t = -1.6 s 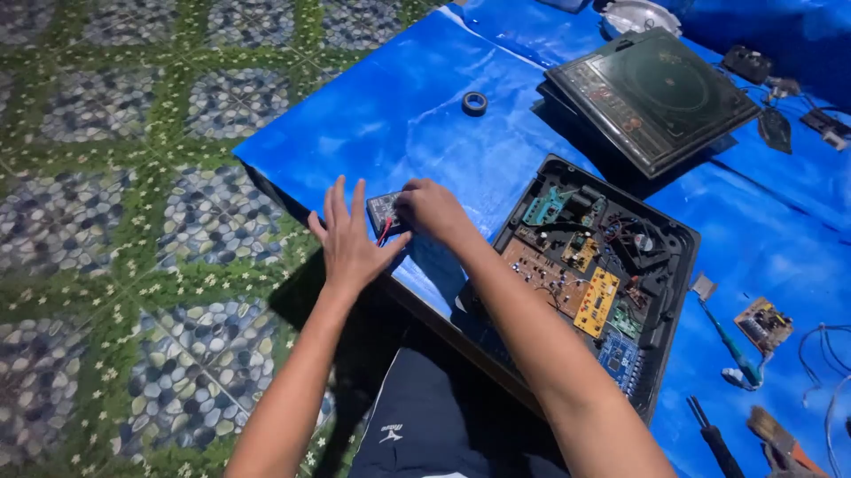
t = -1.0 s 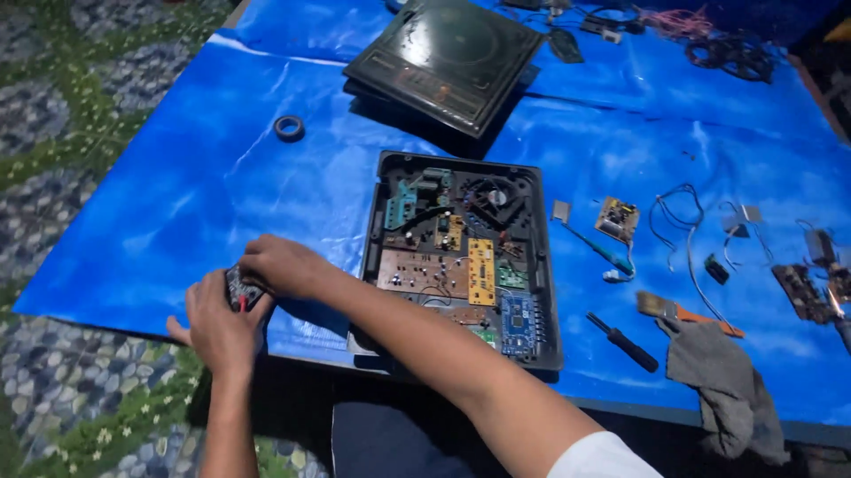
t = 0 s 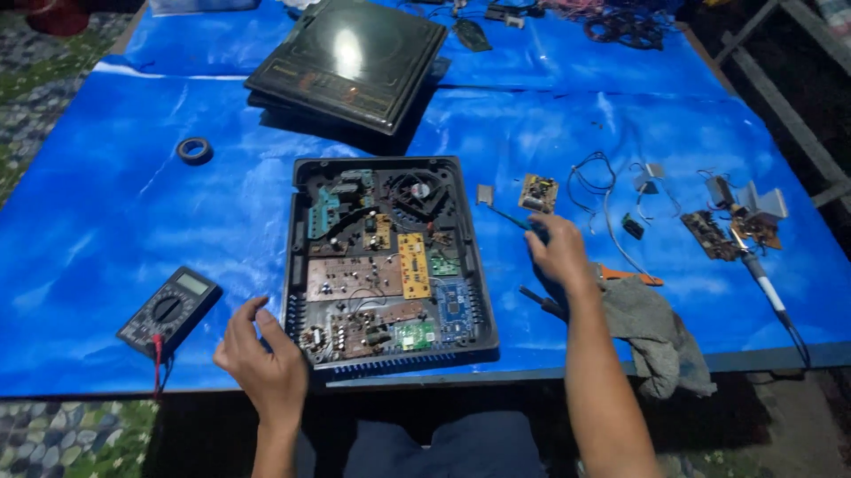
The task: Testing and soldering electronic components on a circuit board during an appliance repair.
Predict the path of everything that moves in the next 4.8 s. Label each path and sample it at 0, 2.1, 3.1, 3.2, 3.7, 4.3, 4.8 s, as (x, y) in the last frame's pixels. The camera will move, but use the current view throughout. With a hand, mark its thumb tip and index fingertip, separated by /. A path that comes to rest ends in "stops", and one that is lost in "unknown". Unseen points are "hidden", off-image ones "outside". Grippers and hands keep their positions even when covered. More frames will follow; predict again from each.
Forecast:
white-handled soldering iron: (761, 278) (805, 310) (493, 459) (475, 465) (450, 463) (455, 465) (531, 342)
left hand: (263, 314)/(265, 299) (252, 298)/(256, 288) outside/(499, 458) outside/(468, 468) (477, 460)/(444, 474) (471, 442)/(460, 452) (311, 354)/(292, 342)
right hand: (526, 230)/(528, 215) (829, 343)/(830, 338) (557, 469)/(543, 453) (545, 472)/(533, 453) (595, 401)/(588, 392) (464, 452)/(471, 416) (548, 295)/(546, 290)

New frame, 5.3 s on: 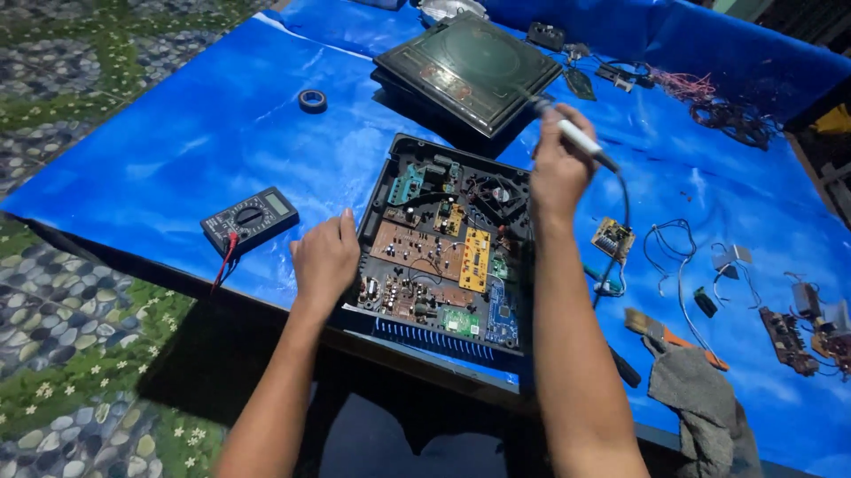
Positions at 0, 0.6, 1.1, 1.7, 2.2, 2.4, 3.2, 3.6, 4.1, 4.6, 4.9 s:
white-handled soldering iron: (565, 127) (508, 154) (497, 161) (491, 162) stops
right hand: (547, 111)/(553, 109) (503, 142)/(494, 154) (487, 152)/(482, 167) (483, 153)/(480, 163) (481, 154)/(480, 162) stops

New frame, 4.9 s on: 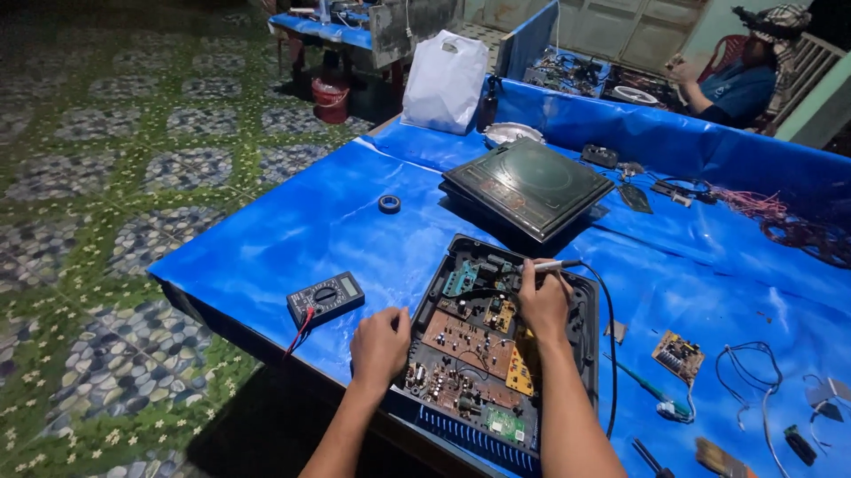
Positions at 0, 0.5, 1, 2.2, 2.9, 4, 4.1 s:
left hand: (409, 314)/(410, 331) (408, 314)/(409, 331) (407, 313)/(409, 330) (432, 305)/(412, 310) (451, 264)/(436, 273) stops

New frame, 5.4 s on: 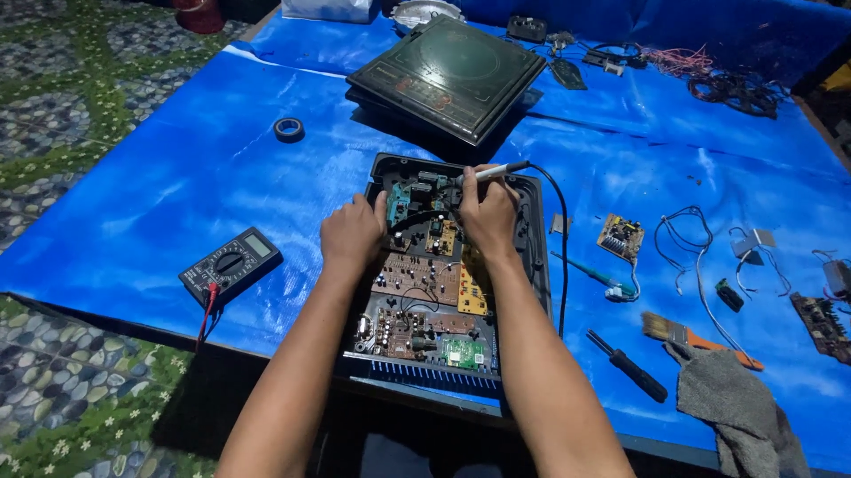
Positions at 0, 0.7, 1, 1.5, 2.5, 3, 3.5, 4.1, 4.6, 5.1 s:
white-handled soldering iron: (484, 174) (485, 173) (487, 175) (492, 174) (512, 171) (515, 172) (488, 176) (481, 178) stops
right hand: (468, 167)/(467, 179) (470, 167)/(469, 181) (473, 167)/(471, 180) (479, 164)/(476, 177) (502, 160)/(494, 171) (502, 160)/(493, 173) (475, 168)/(469, 182) (466, 171)/(463, 182) stops

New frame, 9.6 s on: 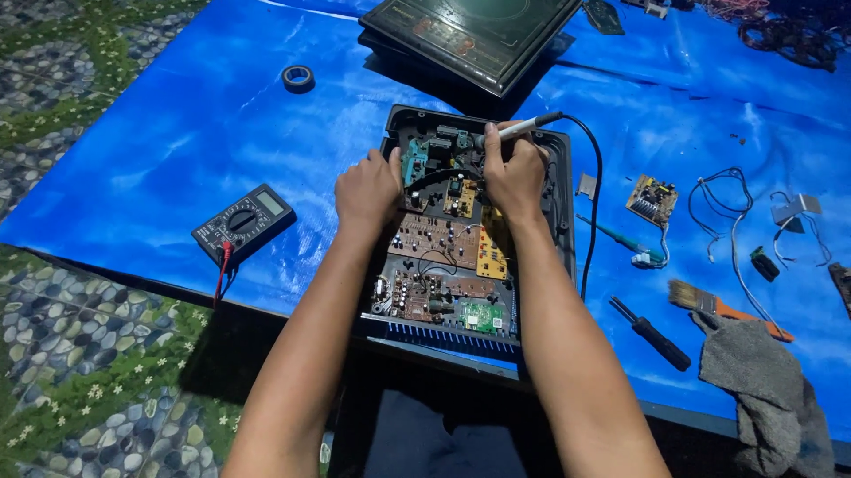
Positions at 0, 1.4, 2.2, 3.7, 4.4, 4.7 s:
white-handled soldering iron: (508, 133) (507, 132) (505, 131) (542, 159) (521, 165) (517, 165)
right hand: (491, 125)/(488, 135) (492, 124)/(489, 134) (491, 123)/(487, 135) (519, 152)/(516, 165) (498, 161)/(500, 169) (497, 162)/(498, 168)

